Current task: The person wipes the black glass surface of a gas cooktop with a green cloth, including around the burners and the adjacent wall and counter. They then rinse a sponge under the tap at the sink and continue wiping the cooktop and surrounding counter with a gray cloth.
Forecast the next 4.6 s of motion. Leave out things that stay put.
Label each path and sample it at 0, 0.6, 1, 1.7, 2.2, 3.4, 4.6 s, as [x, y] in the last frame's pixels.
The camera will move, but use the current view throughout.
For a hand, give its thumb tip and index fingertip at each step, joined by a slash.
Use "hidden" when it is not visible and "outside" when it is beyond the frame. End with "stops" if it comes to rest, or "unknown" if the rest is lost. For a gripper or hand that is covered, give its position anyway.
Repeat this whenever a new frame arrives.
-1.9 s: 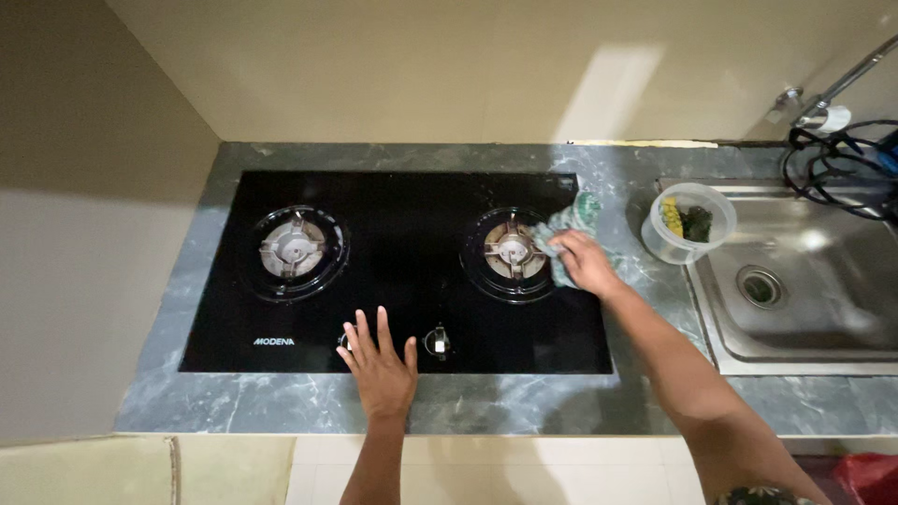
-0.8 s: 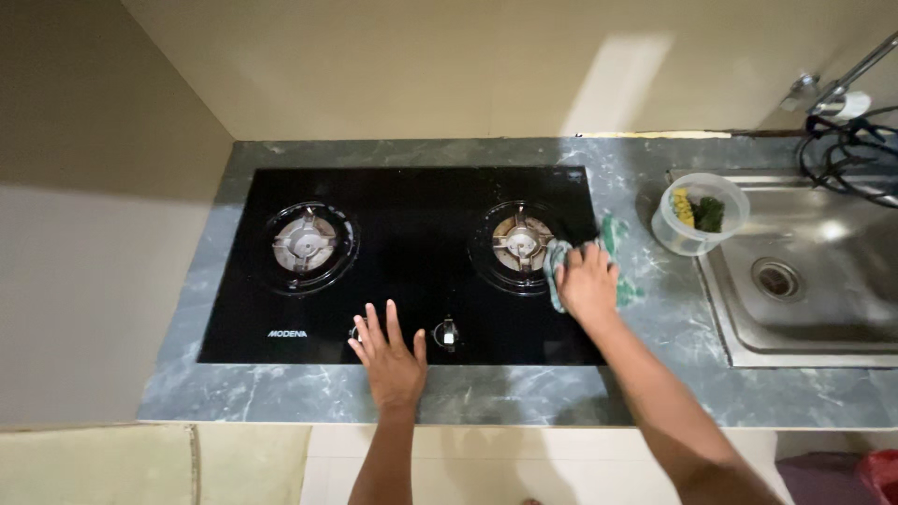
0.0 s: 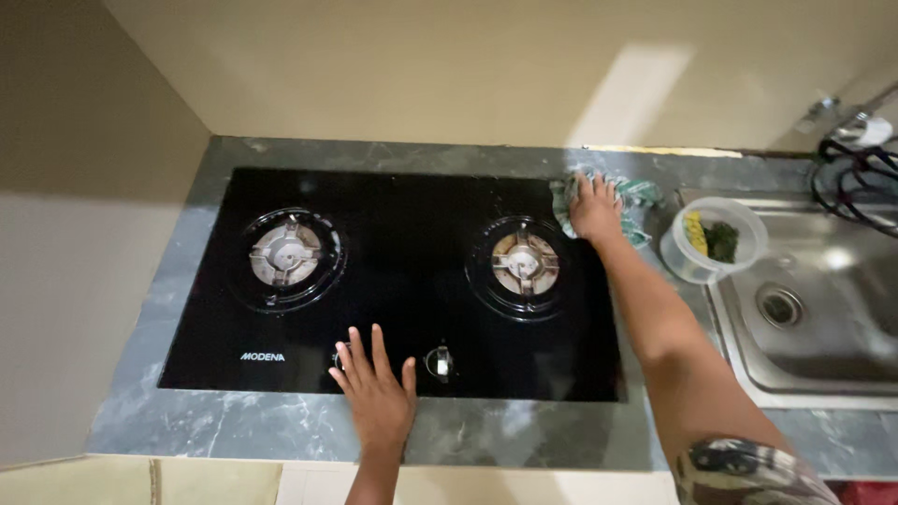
green and white striped cloth: [606, 205] [467, 204] [485, 206] [447, 232] [496, 332] [550, 327] [557, 347]
left hand: [410, 358]/[373, 327] [408, 362]/[371, 331] [281, 359]/[234, 342] [273, 360]/[218, 344] [273, 363]/[221, 347] stops
right hand: [573, 200]/[582, 174] [430, 199]/[439, 175] [452, 205]/[468, 183] [413, 249]/[420, 218] [502, 353]/[489, 332] [516, 343]/[515, 320] [516, 363]/[519, 329]

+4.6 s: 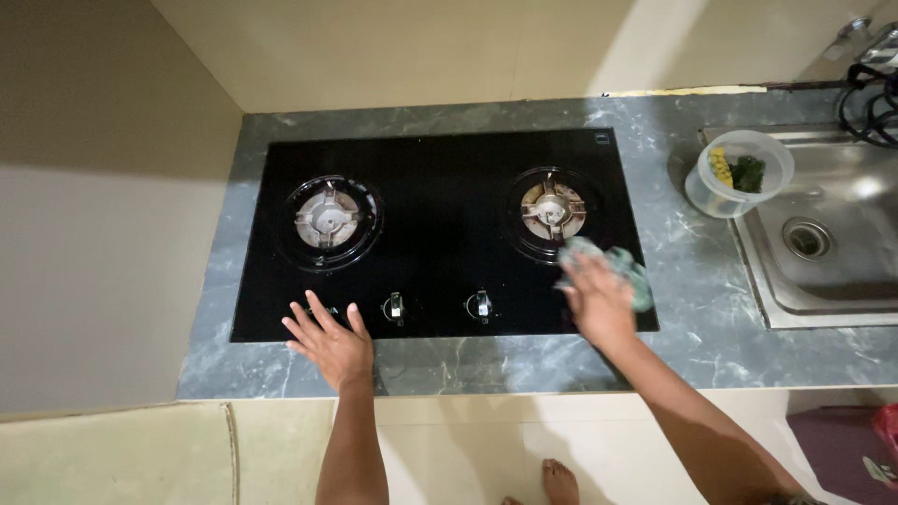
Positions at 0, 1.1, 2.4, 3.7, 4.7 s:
green and white striped cloth: [606, 274] [532, 364] [496, 331] [469, 276] [485, 258]
right hand: [567, 292]/[568, 261] [499, 371]/[491, 334] [483, 344]/[487, 299] [479, 296]/[462, 303] [471, 272]/[465, 251]

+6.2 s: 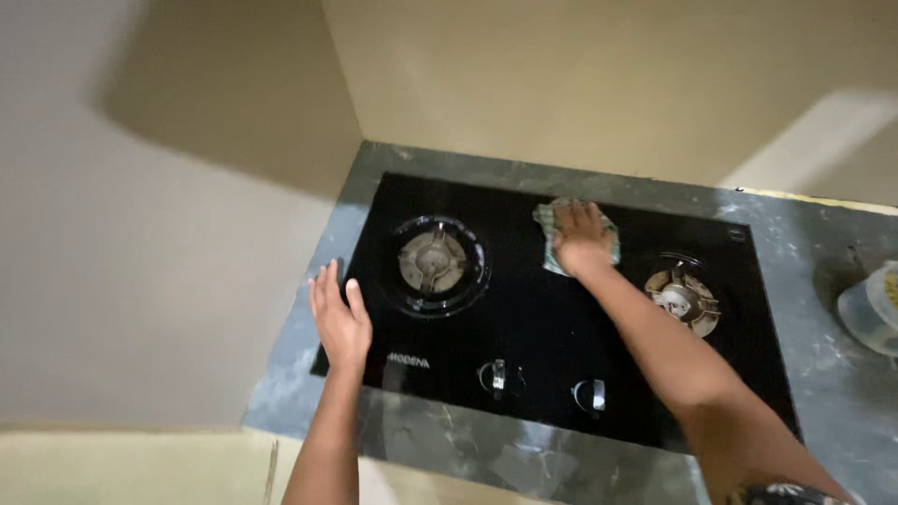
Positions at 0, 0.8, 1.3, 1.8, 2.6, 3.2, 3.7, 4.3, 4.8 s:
green and white striped cloth: [575, 234] [829, 48] outside [521, 8] outside [649, 40] [425, 10] [459, 104] [745, 98]
left hand: [353, 281]/[334, 262] [442, 120]/[428, 99] [461, 44]/[437, 17] [447, 10]/outside [382, 2]/outside [385, 72]/[359, 44] [373, 87]/[348, 58] [395, 94]/[375, 60] [510, 101]/[514, 59]
right hand: [557, 233]/[560, 204] [787, 12]/outside [770, 11]/outside [531, 36]/[513, 22] outside [543, 51]/[549, 20] [426, 50]/[411, 20] [479, 116]/[452, 112] [701, 126]/[715, 88]

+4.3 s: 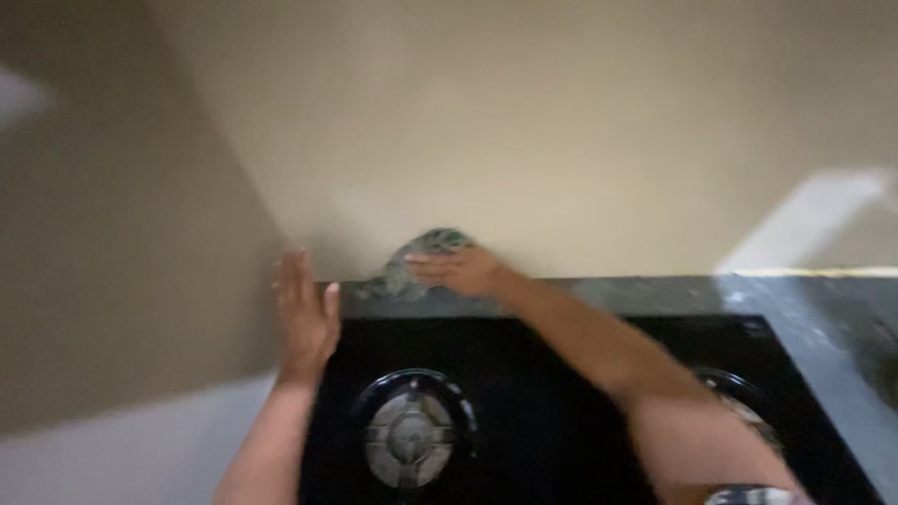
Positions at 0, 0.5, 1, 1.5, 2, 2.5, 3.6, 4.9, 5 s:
green and white striped cloth: [421, 264] [754, 210] [729, 124] [619, 264] [638, 293] [386, 310] hidden outside outside
left hand: [339, 285]/[305, 250] [487, 265]/[481, 217] [508, 257]/[500, 209] [499, 255]/[485, 210] [388, 320]/[373, 278] [310, 411]/[285, 364] outside outside outside
right hand: [448, 274]/[414, 273] [712, 245]/[714, 201] [730, 155]/[765, 134] [611, 246]/[607, 251] [650, 305]/[662, 300] [379, 352]/[390, 318] outside [41, 480]/outside outside/[8, 218]

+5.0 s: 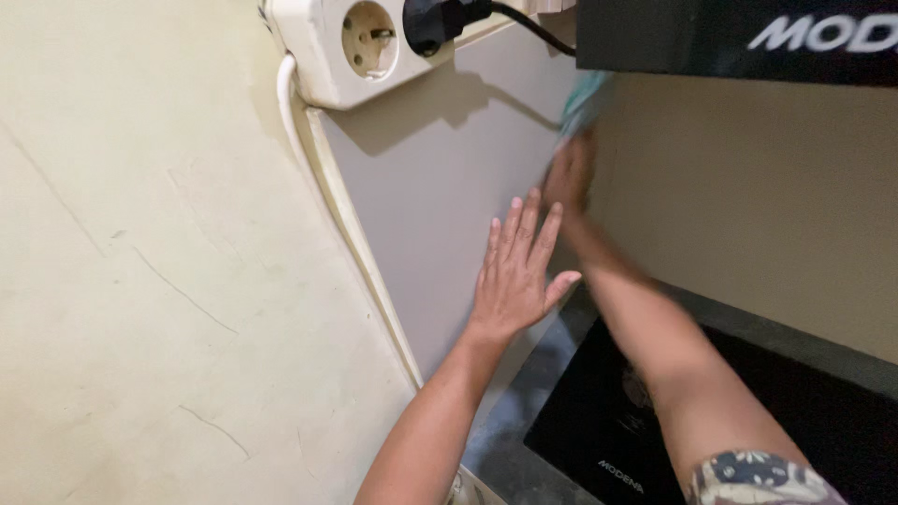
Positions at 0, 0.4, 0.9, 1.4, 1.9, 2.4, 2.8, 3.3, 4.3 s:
green and white striped cloth: [584, 104] [591, 257] [559, 457] [578, 324] outside [668, 407] [787, 425] [742, 383] [739, 432]
left hand: [581, 275]/[555, 206] [572, 293]/[560, 228] [557, 361]/[551, 309] [530, 391]/[519, 349] [518, 405]/[517, 375] [538, 426]/[538, 401] [576, 430]/[575, 407] [587, 401]/[589, 383] [595, 374]/[584, 345]
right hand: [559, 149]/[565, 143] [570, 235]/[573, 220] [542, 416]/[527, 400] [545, 355]/[559, 328] [590, 500]/[570, 452] [642, 438]/[632, 401] [753, 421]/[760, 407] [723, 413]/[718, 402] [731, 439]/[730, 422]

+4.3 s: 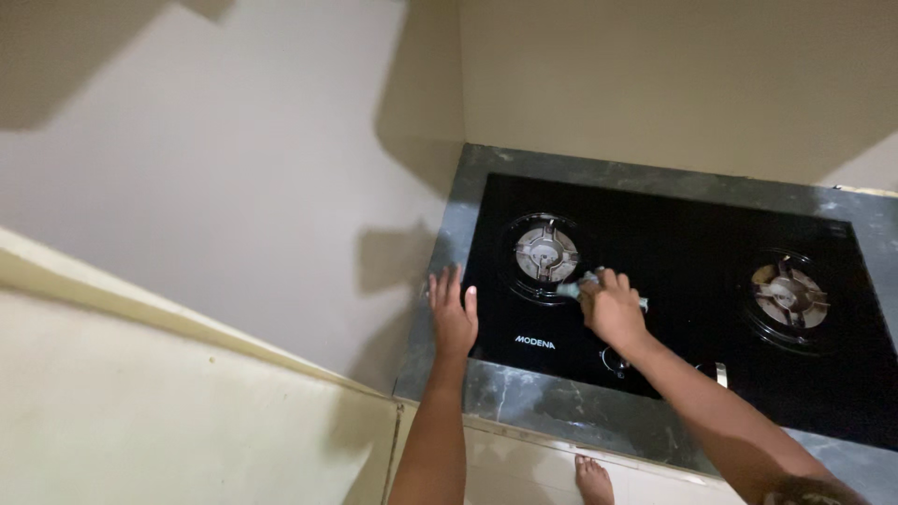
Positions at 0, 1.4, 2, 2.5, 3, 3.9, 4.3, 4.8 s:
green and white striped cloth: [592, 289] [602, 252] [574, 236] [546, 194] [490, 243] [502, 235] [521, 187] [495, 249]
right hand: [587, 297]/[585, 283] [588, 283]/[581, 261] [576, 244]/[580, 230] [554, 201]/[542, 178] [506, 235]/[488, 229] [514, 240]/[508, 224] [540, 179]/[543, 159] [505, 262]/[492, 253]

